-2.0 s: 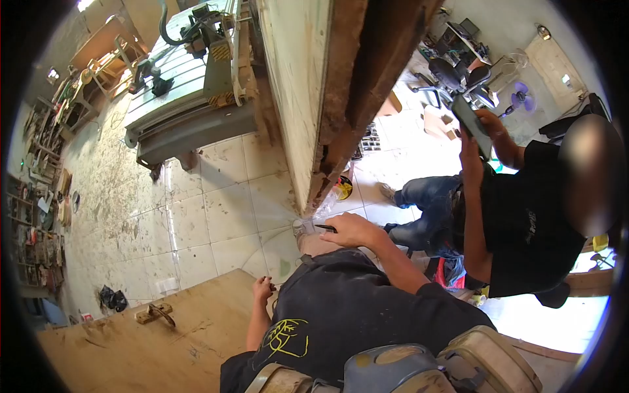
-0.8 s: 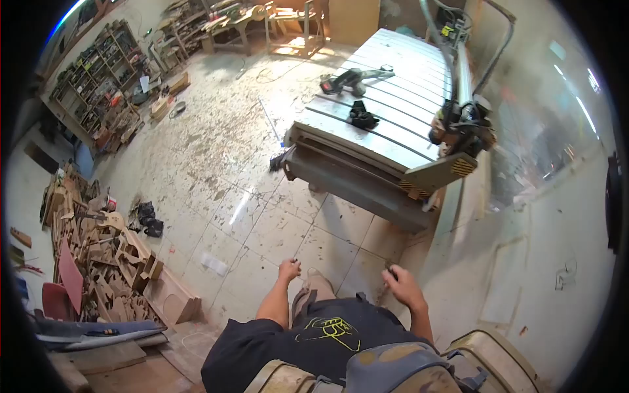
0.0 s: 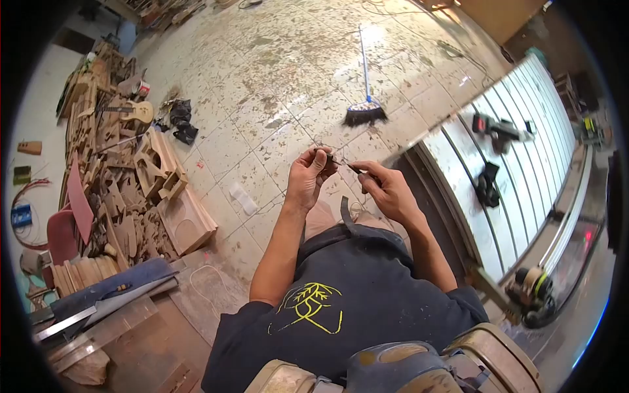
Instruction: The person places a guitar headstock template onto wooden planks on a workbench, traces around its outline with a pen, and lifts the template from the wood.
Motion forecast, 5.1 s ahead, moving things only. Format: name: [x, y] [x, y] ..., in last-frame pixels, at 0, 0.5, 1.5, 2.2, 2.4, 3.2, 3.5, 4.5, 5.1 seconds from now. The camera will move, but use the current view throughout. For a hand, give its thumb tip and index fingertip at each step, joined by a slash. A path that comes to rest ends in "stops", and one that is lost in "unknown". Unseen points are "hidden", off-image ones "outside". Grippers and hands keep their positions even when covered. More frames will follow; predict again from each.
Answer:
black pen: [354, 168] [288, 43] outside outside outside outside outside outside outside
left hand: [320, 153]/[327, 151] [256, 60]/[258, 63] outside outside outside outside outside outside outside
right hand: [363, 179]/[356, 166] [295, 32]/[299, 34] outside outside outside outside outside outside outside

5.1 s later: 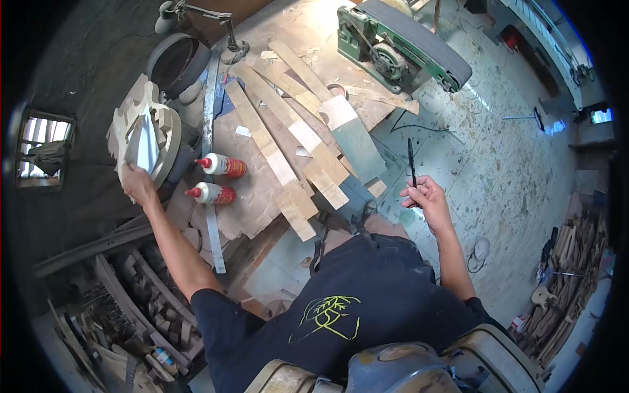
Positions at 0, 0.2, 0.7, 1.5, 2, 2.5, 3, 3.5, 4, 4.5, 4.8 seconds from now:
black pen: [412, 167] [423, 174] [405, 182] [382, 149] [340, 145] [395, 142] [474, 204] [511, 281] [530, 276] [543, 280] [532, 240]
white headstock template: [129, 152] [126, 169] [391, 204] [369, 151] [293, 155] [118, 157] hidden hidden hidden hidden hidden
left hand: [132, 164]/[127, 165] [120, 192]/[114, 183] [359, 182]/[353, 175] [346, 153]/[342, 148] [286, 153]/[285, 154] [130, 165]/[125, 168] [418, 160]/[415, 157] [511, 284]/[504, 287] [533, 277]/[529, 277] [543, 279]/[540, 279] [531, 245]/[529, 236]
right hand: [411, 188]/[410, 184] [420, 191]/[419, 190] [403, 200]/[400, 198] [373, 164]/[374, 162] [338, 165]/[337, 165] [392, 156]/[389, 162] [473, 213]/[460, 212] [506, 288]/[498, 283] [501, 308]/[497, 303] [513, 313]/[510, 309] [515, 323]/[512, 319]

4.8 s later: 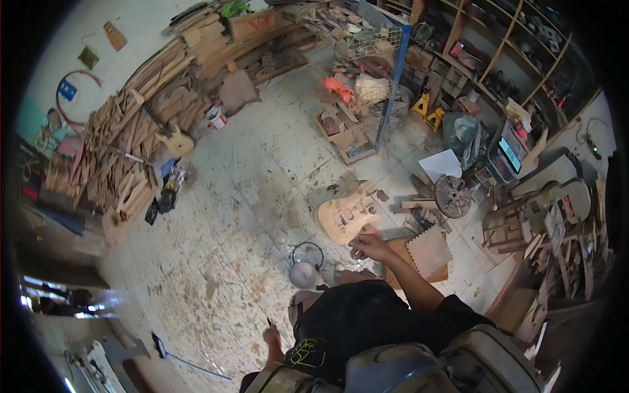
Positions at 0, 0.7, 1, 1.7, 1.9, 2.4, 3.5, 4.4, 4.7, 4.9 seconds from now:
black pen: [269, 323] [208, 207] [197, 163] [222, 118] [231, 103] [230, 82] [224, 78] [253, 88] [236, 135] [226, 161]
brown wooden headstock template: hidden hidden hidden [325, 95] [325, 95] [325, 95] [315, 94] [245, 106] [219, 157] [207, 185]
left hand: [274, 321]/[275, 329] [209, 206]/[212, 210] [199, 162]/[201, 166] [225, 117]/[225, 124] [234, 102]/[233, 108] [233, 83]/[230, 88] [226, 79]/[221, 82] [244, 93]/[247, 96] [225, 139]/[228, 141] [216, 166]/[218, 166]
right hand: [351, 244]/[351, 248] [280, 156]/[283, 163] [274, 129]/[276, 136] [315, 79]/[318, 83] [322, 76]/[325, 79] [302, 92]/[303, 98] [325, 92]/[328, 94] [239, 105]/[241, 111] [208, 160]/[210, 160] [194, 193]/[197, 193]

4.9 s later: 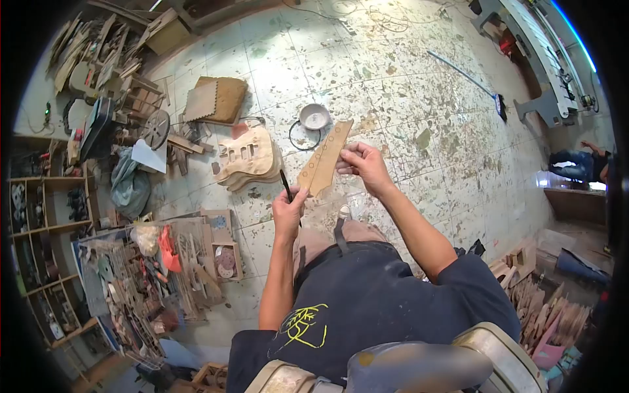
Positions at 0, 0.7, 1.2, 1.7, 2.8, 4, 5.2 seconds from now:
black pen: [287, 189] [290, 39] outside outside outside outside outside
brown wooden headstock template: [323, 161] [328, 29] outside outside outside stops
left hand: [305, 189]/[305, 191] [304, 42]/[303, 46] outside outside outside outside outside
right hand: [345, 152]/[342, 154] [353, 19]/[348, 23] outside outside outside outside outside

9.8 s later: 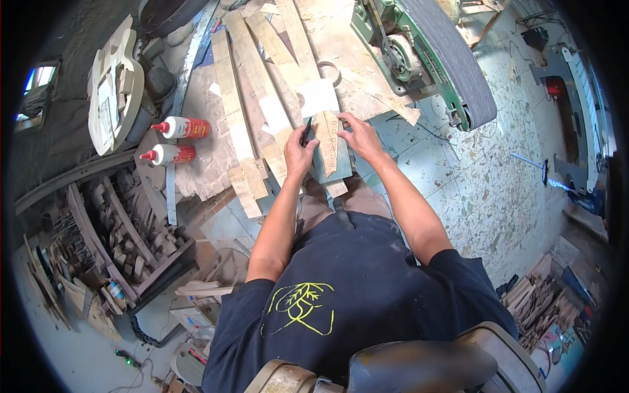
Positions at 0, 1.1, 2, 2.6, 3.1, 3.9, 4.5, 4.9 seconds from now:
black pen: [307, 133] [307, 132] [306, 132] [307, 132] [300, 141] [304, 152] [365, 157] [357, 156]
left hand: [317, 142]/[309, 127] [317, 142]/[309, 128] [317, 142]/[309, 128] [317, 142]/[309, 129] [313, 147]/[308, 145] [309, 148]/[320, 147] [326, 151]/[323, 132] [322, 150]/[323, 132]
right hand: [340, 133]/[340, 117] [340, 133]/[340, 116] [340, 133]/[342, 115] [341, 133]/[343, 114] [344, 147]/[345, 139] [347, 163]/[345, 161] [359, 172]/[357, 173] [349, 171]/[349, 169]

